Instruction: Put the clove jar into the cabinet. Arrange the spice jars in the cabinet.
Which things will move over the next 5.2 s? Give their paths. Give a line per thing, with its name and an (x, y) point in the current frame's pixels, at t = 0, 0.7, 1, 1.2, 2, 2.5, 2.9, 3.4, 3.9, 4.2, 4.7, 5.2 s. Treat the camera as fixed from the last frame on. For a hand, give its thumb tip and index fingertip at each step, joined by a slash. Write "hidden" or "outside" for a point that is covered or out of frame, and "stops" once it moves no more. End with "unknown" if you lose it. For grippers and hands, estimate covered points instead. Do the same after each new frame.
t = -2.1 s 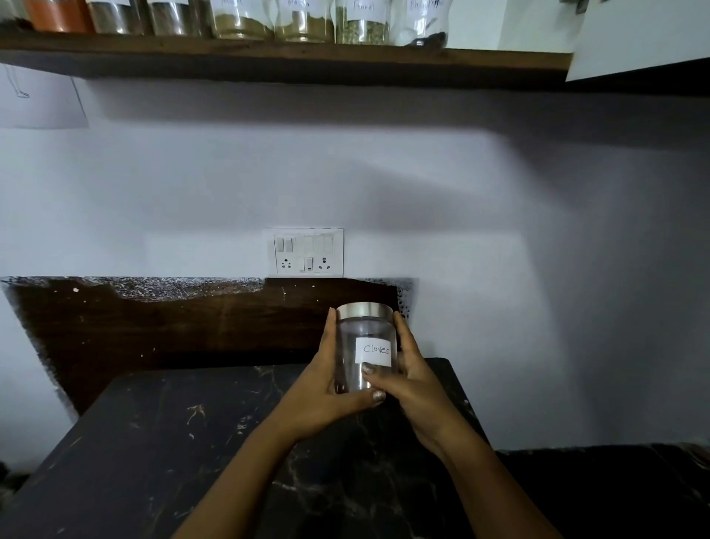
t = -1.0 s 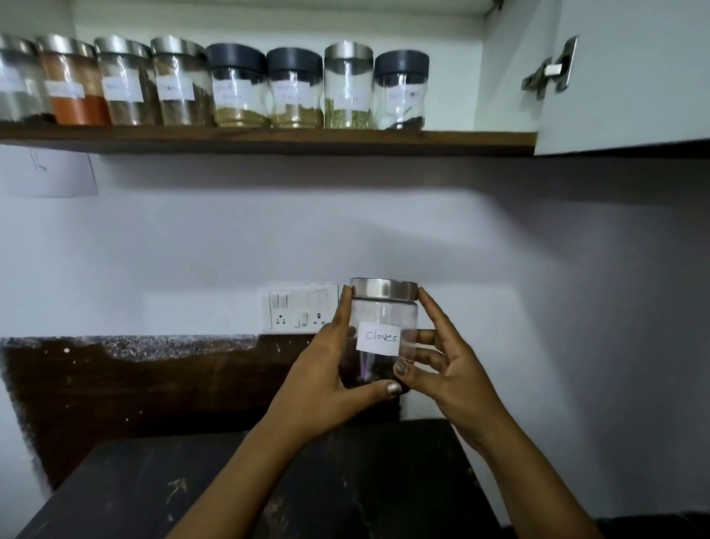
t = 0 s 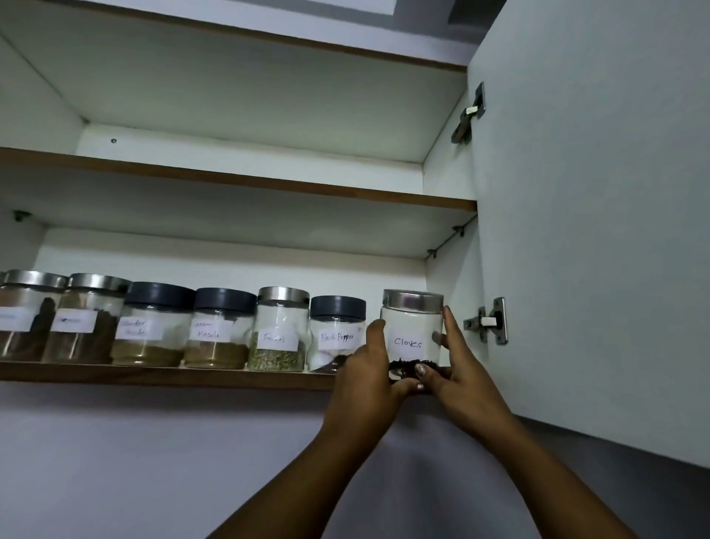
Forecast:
cloves jar with steel lid: (412, 337) (395, 326) (398, 328) (409, 333) stops
black pepper jar with steel lid: outside outside outside outside outside outside outside (4, 322) (15, 328) (13, 329) outside outside
red chilli powder jar: outside outside outside outside outside outside outside (49, 322) (54, 326) (60, 327) (61, 334) (61, 334)
left hand: (424, 378)/(387, 314) (384, 392)/(395, 384) (380, 427)/(399, 395) (362, 458)/(380, 398) outside outside outside outside/(17, 281) outside/(27, 291) outside/(17, 307) outside/(6, 289) (20, 283)/(52, 260)
right hand: (412, 365)/(442, 297) (404, 351)/(415, 343) (405, 354)/(424, 340) (410, 362)/(447, 339) outside/(23, 390) outside outside (35, 300)/(46, 294) (45, 310)/(58, 308) (54, 319)/(65, 311) outside/(8, 292) (47, 269)/(65, 262)

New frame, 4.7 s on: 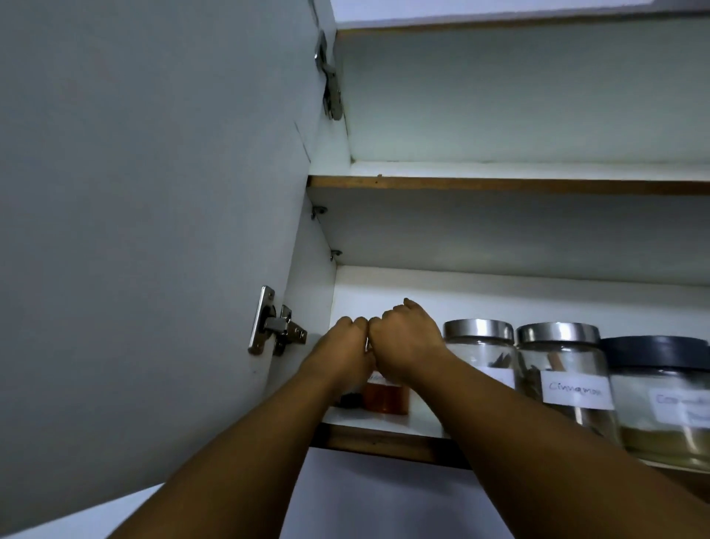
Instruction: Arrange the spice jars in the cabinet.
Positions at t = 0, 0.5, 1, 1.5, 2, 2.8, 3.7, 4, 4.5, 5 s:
cinnamon jar with steel lid: (483, 361) (477, 373) (488, 376) (461, 373) (451, 374) (448, 367) stops
cinnamon jar with steel lid: (568, 380) (560, 380) (570, 383) (522, 380) (503, 380) (486, 363) stops
coriander powder jar with dark lid: (662, 398) (662, 398) (662, 398) (662, 398) (662, 398) (662, 398) (652, 396) (651, 392) (601, 392) (564, 387)
garam masala jar with dark lid: outside outside outside outside outside outside outside outside (678, 400) (628, 393)
left hand: (367, 347)/(370, 327) (488, 325)/(488, 294) (485, 328)/(504, 311) (452, 337)/(468, 330) (447, 341)/(458, 339) (468, 360)/(470, 337) (690, 359)/(679, 334) (673, 331)/(681, 320) (622, 345)/(628, 330) (584, 350)/(587, 337)
right hand: (376, 342)/(376, 331) (519, 306)/(515, 296) (571, 331)/(557, 322) (525, 347)/(517, 342) (507, 358)/(505, 359) (493, 372)/(471, 333) outside outside outside (686, 366)/(687, 368)

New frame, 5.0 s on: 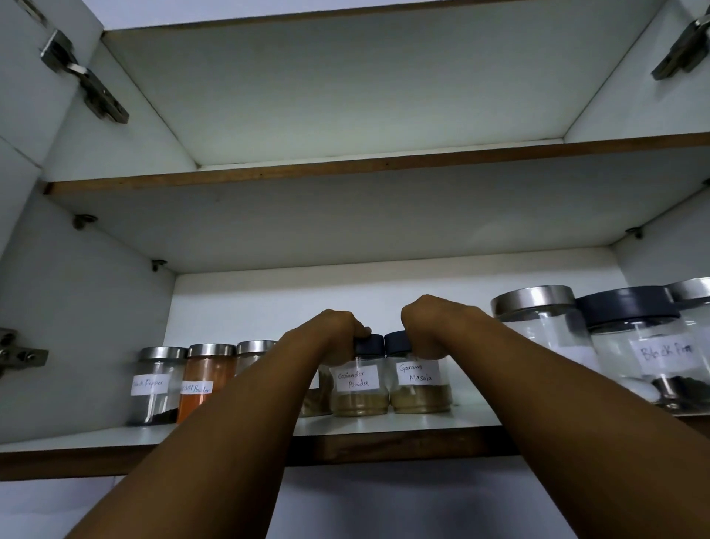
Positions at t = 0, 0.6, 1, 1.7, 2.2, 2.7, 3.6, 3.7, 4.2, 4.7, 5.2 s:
coriander powder jar with dark lid: (359, 377) (362, 380) (357, 361) stops
garam masala jar with dark lid: (418, 372) (415, 375) (418, 388) stops
fennel jar with steel lid: (544, 328) (544, 328) (544, 328) (530, 355) (540, 352) (511, 359) (467, 366) (460, 364) stops
black pepper jar with dark lid: (643, 347) (643, 347) (643, 347) (604, 359) (615, 355) (582, 360) (520, 365) (514, 362) (510, 378) (501, 364) (501, 364)
left hand: (355, 340)/(370, 326) (356, 353)/(371, 328) (371, 368)/(384, 321) (513, 312)/(500, 280) (542, 313)/(523, 293) (518, 326)/(502, 300) (453, 339)/(459, 319) (447, 339)/(453, 318) (470, 352)/(474, 312) (317, 379)/(322, 396) (258, 362)/(249, 389)
right hand: (420, 342)/(420, 344) (422, 358)/(415, 359) (401, 355)/(394, 334) (538, 295)/(525, 280) (620, 301)/(602, 302) (581, 313)/(583, 315) (535, 348)/(533, 349) (534, 349)/(542, 350) (535, 369)/(502, 343) (547, 381)/(525, 328) (506, 368)/(505, 378)

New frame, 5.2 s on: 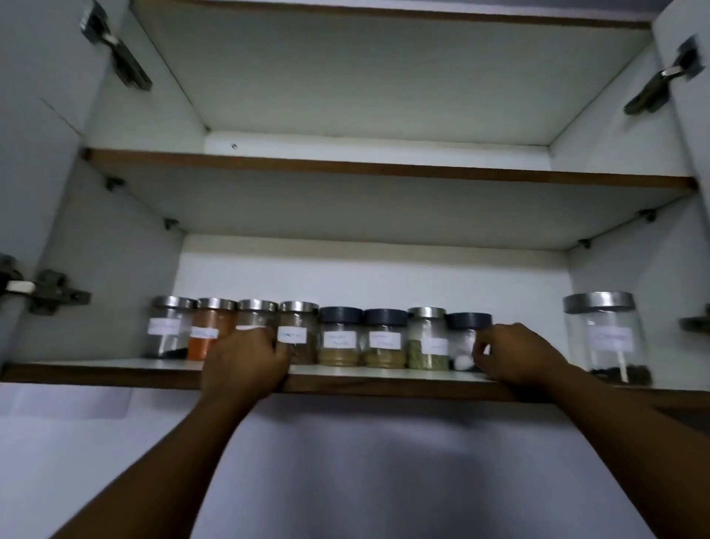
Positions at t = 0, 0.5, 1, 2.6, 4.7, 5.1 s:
cloves jar with steel lid: (607, 339) (607, 339) (595, 350) (555, 369) hidden hidden
left hand: (282, 334)/(274, 354) (444, 364)/(425, 374) (565, 365)/(535, 371) (554, 392)/(530, 411) unknown
right hand: (479, 355)/(478, 362) (625, 320)/(647, 270) (597, 339)/(592, 310) (550, 364)/(505, 331) unknown

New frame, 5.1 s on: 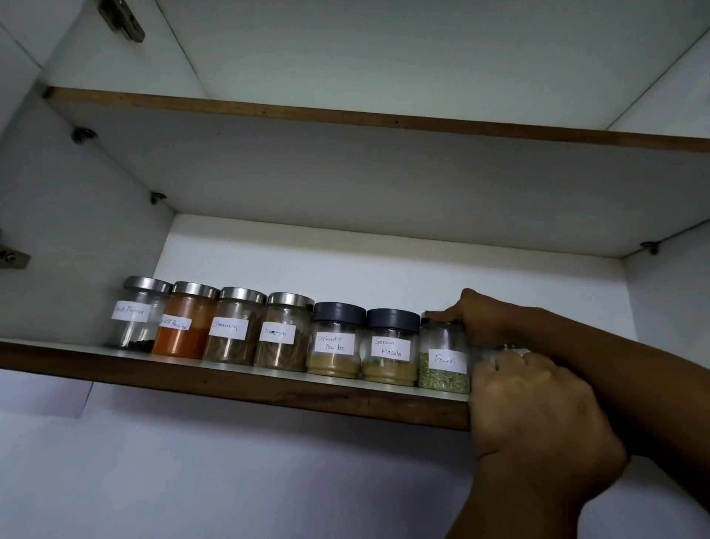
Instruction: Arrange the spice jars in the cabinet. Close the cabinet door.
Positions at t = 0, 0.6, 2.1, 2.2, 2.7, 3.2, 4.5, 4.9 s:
wood-finish cabinet door with white inside: (20, 39) (20, 39) (20, 39) (20, 39) hidden hidden hidden outside

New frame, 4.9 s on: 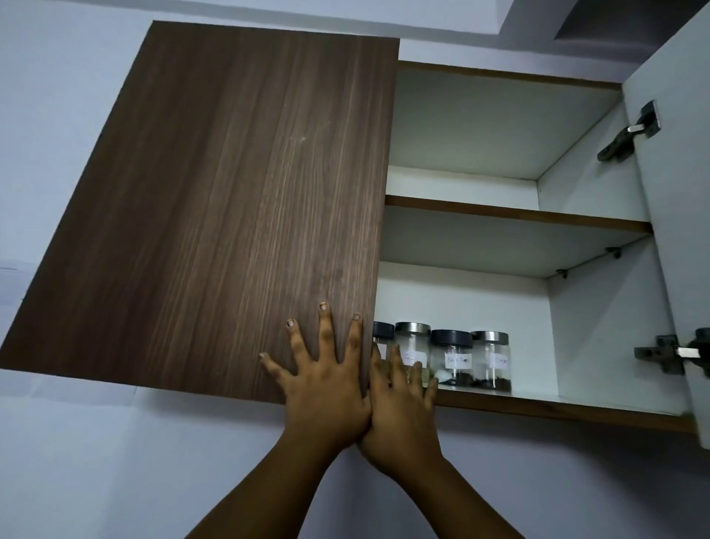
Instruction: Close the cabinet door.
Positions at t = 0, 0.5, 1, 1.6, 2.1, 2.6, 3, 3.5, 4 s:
wood-finish cabinet door with white inside: (227, 211) (229, 232) hidden hidden hidden hidden hidden hidden hidden
wood-finish cabinet door with white inside: (680, 200) (680, 200) (680, 200) (680, 200) (680, 200) outside outside (632, 166) (538, 223)
left hand: (380, 364)/(353, 301) (369, 400)/(348, 352) (346, 452)/(341, 355) outside unknown
right hand: (340, 403)/(376, 334) (352, 401)/(366, 349) (320, 456)/(349, 368) outside unknown

